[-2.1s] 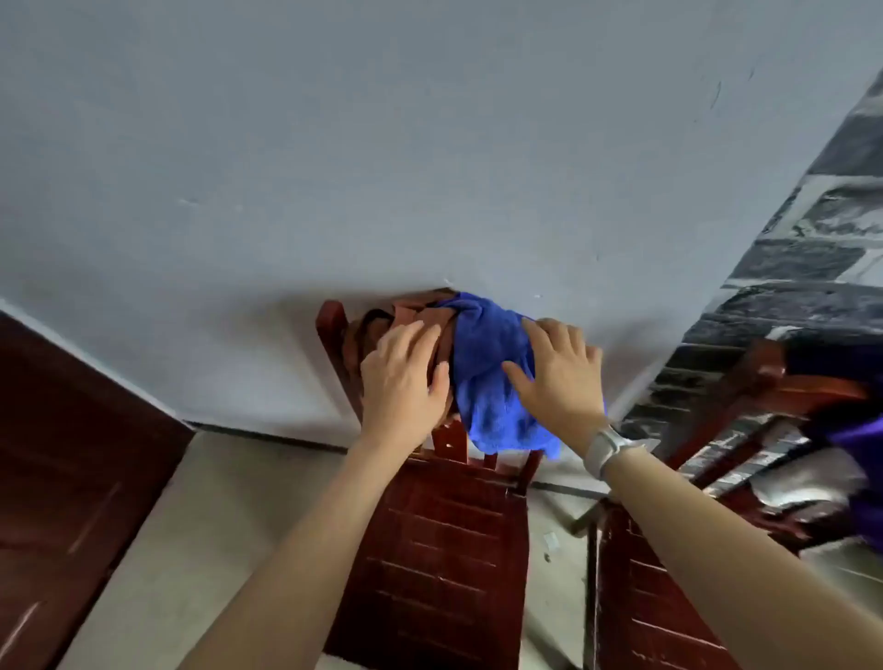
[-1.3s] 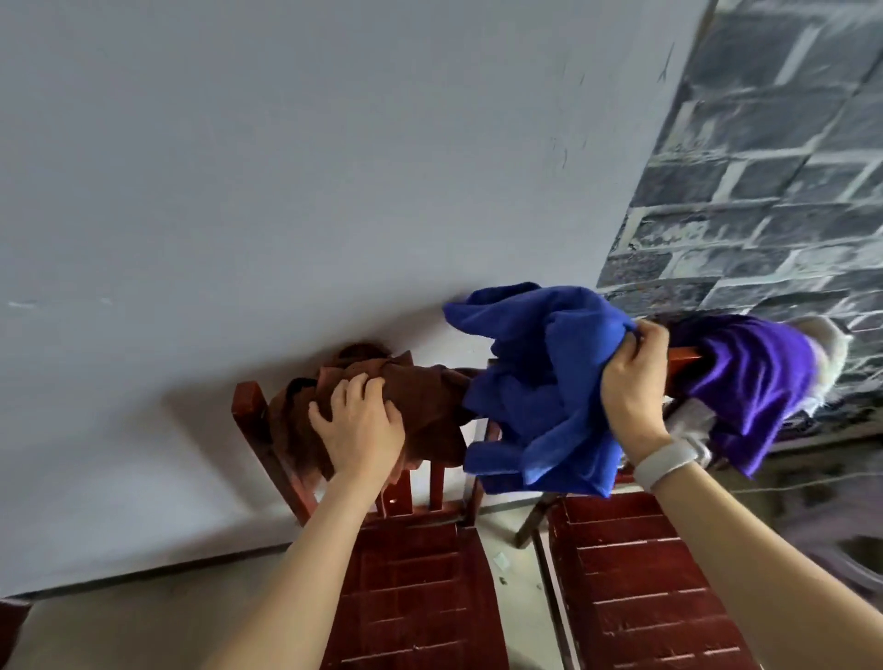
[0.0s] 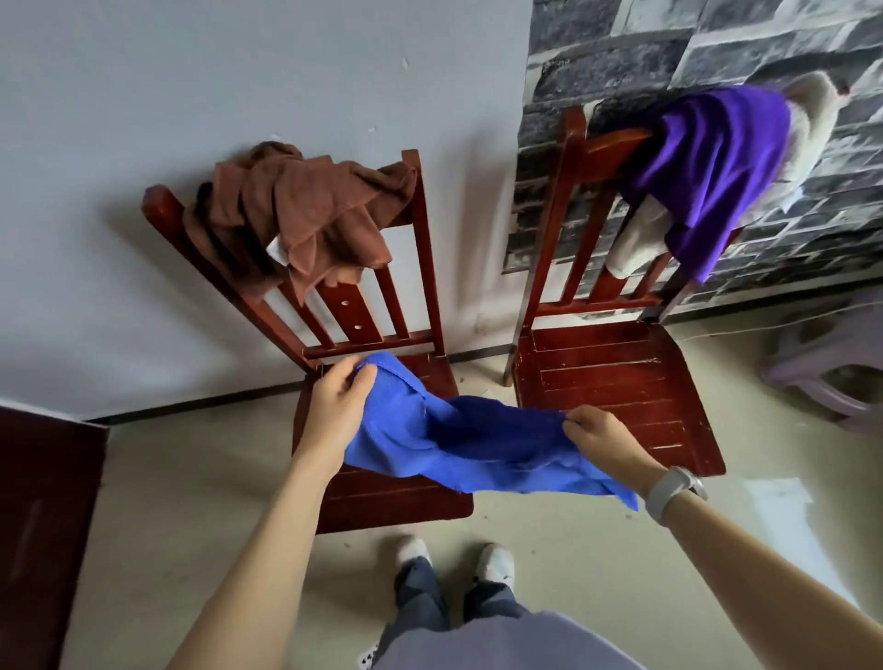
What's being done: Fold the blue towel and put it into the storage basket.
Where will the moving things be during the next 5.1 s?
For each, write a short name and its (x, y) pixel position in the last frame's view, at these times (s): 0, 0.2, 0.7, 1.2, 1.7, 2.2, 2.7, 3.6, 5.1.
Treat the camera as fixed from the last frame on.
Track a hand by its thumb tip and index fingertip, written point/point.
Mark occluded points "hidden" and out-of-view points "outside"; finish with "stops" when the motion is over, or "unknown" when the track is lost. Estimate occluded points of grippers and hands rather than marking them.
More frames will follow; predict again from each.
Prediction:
blue towel: (469, 439) (389, 422) (307, 408) (336, 374) (356, 404) (391, 426) (396, 474) (399, 536) (390, 431)
left hand: (371, 364)/(385, 366) (355, 350)/(374, 343) (197, 321)/(197, 303) (329, 405)/(326, 405) (276, 354)/(268, 360) (294, 417)/(285, 428) (294, 484)/(287, 463) (276, 538)/(281, 530) (326, 512)/(324, 519)
right hand: (564, 426)/(558, 425) (463, 441)/(465, 369) (360, 404)/(371, 404) (339, 309)/(321, 317) (417, 345)/(407, 348) (467, 323)/(472, 327) (510, 410)/(490, 414) (510, 495)/(516, 496) (470, 474)/(473, 476)

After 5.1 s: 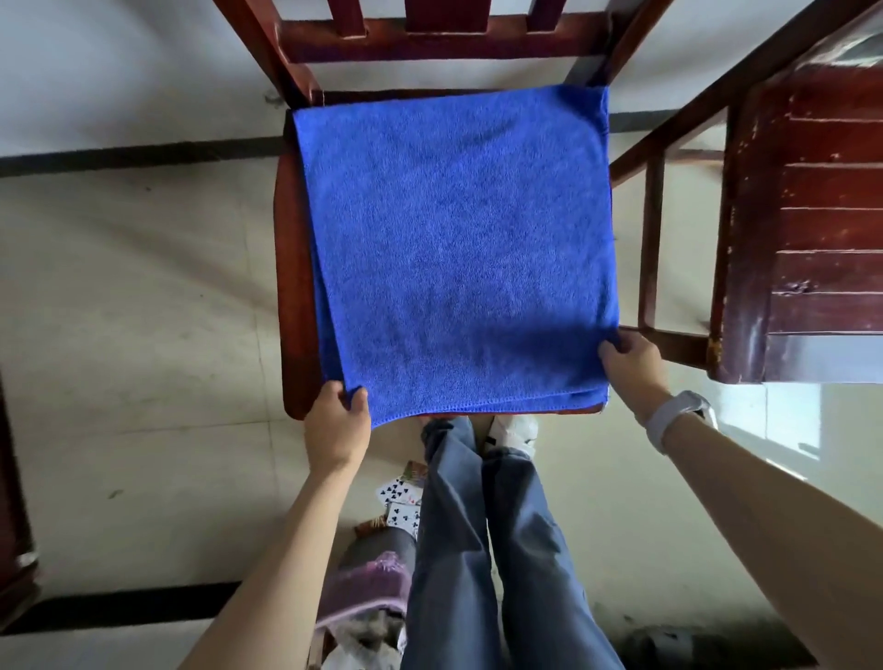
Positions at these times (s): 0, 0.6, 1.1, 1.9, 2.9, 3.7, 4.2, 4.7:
blue towel: (459, 251) (458, 259) (458, 255) (463, 255) (491, 253) (661, 509) (587, 584) (474, 341)
left hand: (353, 386)/(351, 398) (314, 400)/(311, 381) (320, 401)/(326, 407) (337, 397)/(328, 393) (308, 379)/(295, 345) (223, 609)/(212, 593) (235, 581)/(222, 592) (235, 260)/(223, 255)
right hand: (606, 344)/(601, 345) (607, 383)/(603, 387) (598, 385)/(594, 400) (609, 385)/(603, 401) (743, 349)/(726, 315) outside outside (747, 237)/(734, 227)

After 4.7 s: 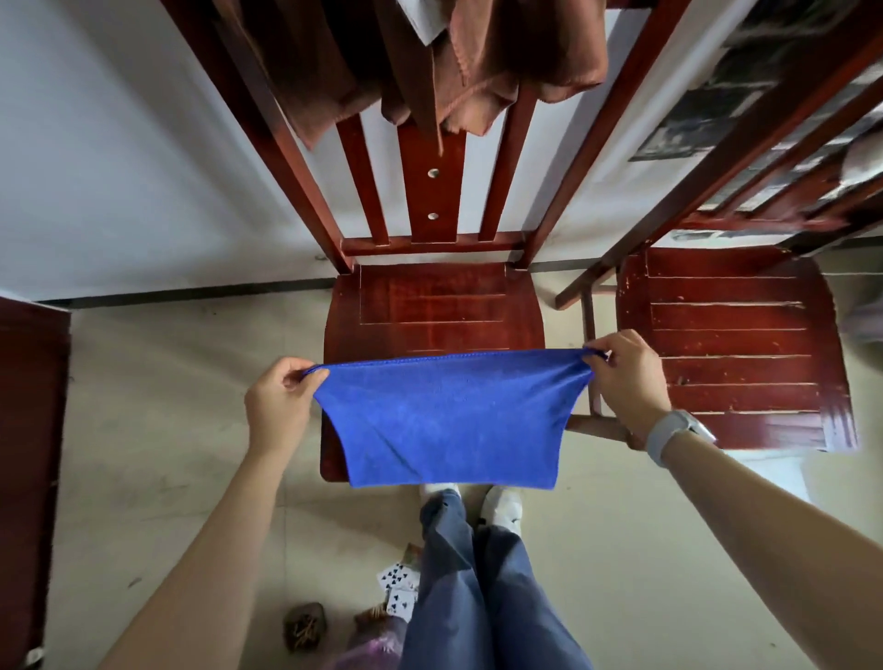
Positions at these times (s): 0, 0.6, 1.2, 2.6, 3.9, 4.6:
blue towel: (450, 414) (444, 370) (447, 396) stops
left hand: (321, 370)/(315, 368) (325, 295)/(325, 289) (330, 436)/(333, 435) (429, 399)/(420, 363) (424, 426)/(408, 394) (419, 423)/(408, 395)
right hand: (590, 356)/(585, 350) (563, 291)/(561, 287) (579, 429)/(561, 422) (455, 396)/(450, 364) (543, 390)/(553, 389) (518, 381)/(516, 368)

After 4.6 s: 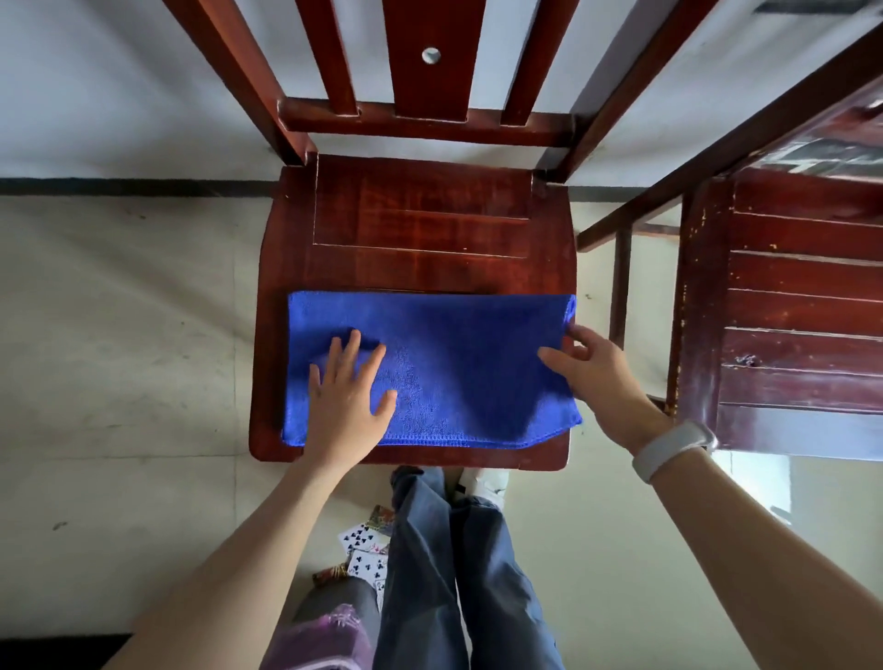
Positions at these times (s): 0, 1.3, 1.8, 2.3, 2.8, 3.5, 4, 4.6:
blue towel: (435, 369) (339, 375) (360, 364) (363, 367) (365, 369) (582, 506) outside outside
left hand: (391, 391)/(379, 350) (271, 408)/(262, 392) (337, 390)/(313, 345) (292, 352)/(279, 348) (305, 352)/(294, 351) (504, 462)/(492, 431) outside outside
right hand: (538, 348)/(539, 328) (332, 292)/(328, 267) (383, 372)/(369, 330) (427, 362)/(435, 345) (412, 364)/(425, 360) (667, 527)/(670, 475) outside outside

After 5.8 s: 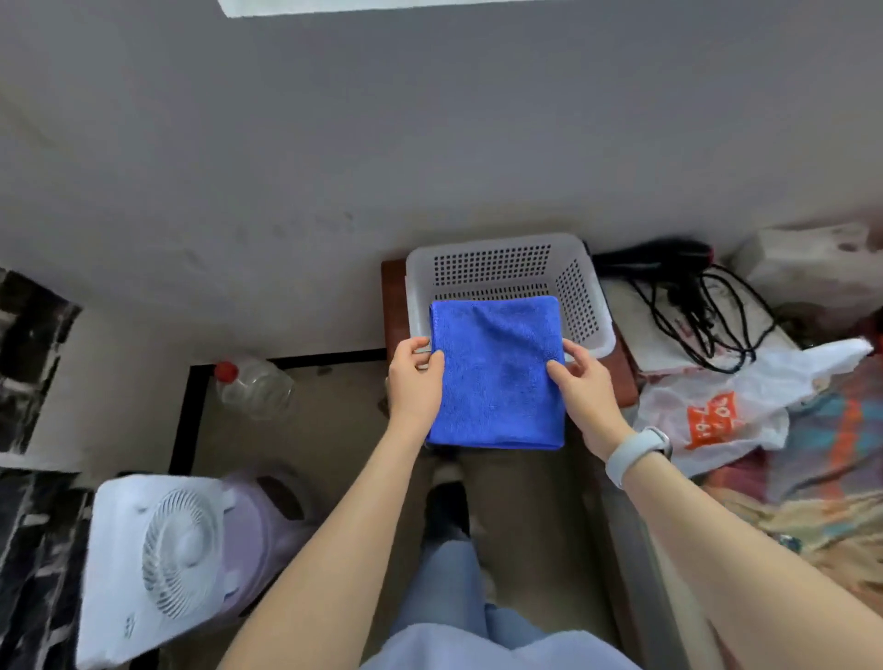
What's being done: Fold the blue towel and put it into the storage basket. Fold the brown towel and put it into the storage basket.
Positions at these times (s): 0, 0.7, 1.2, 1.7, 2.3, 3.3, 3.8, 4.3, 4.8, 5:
blue towel: (497, 372) (480, 315) (478, 322) (478, 322) (478, 322) hidden hidden hidden hidden hidden
left hand: (437, 349)/(430, 338) (439, 300)/(435, 294) (471, 350)/(455, 300) (470, 332)/(458, 296) (311, 479)/(293, 471) unknown
right hand: (548, 359)/(546, 337) (515, 300)/(513, 290) (506, 347)/(490, 307) (505, 326)/(493, 304) (383, 402)/(364, 405) unknown

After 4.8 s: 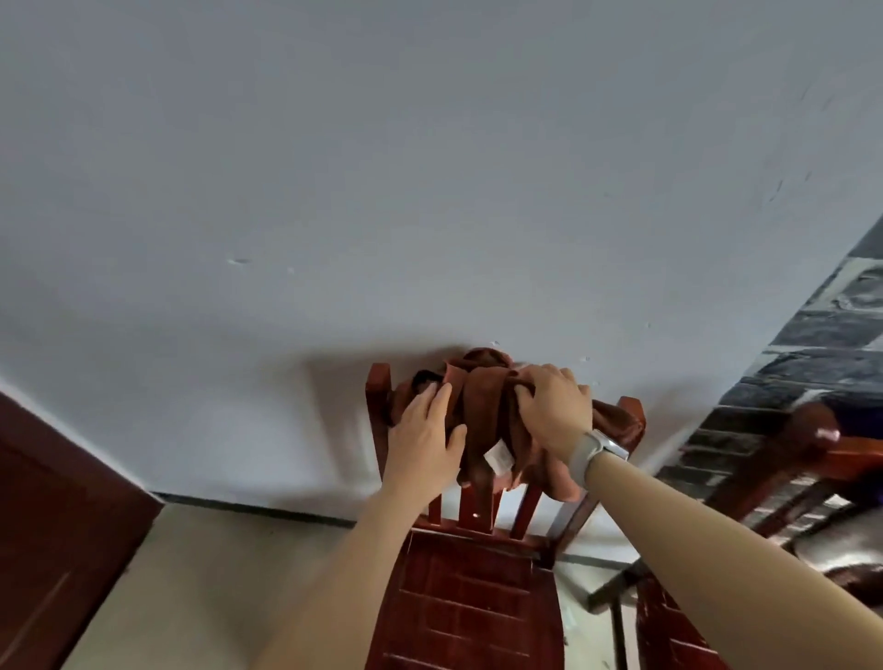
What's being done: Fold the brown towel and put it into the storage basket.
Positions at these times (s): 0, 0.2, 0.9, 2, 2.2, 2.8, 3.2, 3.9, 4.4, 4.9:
brown towel: (494, 414) (519, 413) (564, 507) (617, 664) (580, 605) (612, 607) (549, 613) (637, 625) outside (578, 650)
left hand: (462, 419)/(445, 378) (466, 420)/(438, 378) (490, 491)/(497, 472) (623, 529)/(641, 525) (569, 482)/(581, 472) (579, 530)/(574, 517) (590, 518)/(590, 502) (615, 586)/(609, 561) (577, 586)/(576, 561) (471, 590)/(478, 550)
right hand: (522, 381)/(520, 377) (603, 355)/(592, 355) (640, 546)/(638, 533) outside/(632, 615) (643, 614)/(654, 625) (676, 553)/(678, 532) (599, 625)/(583, 616) (666, 562)/(647, 572) (653, 627)/(614, 648) (739, 626)/(730, 612)

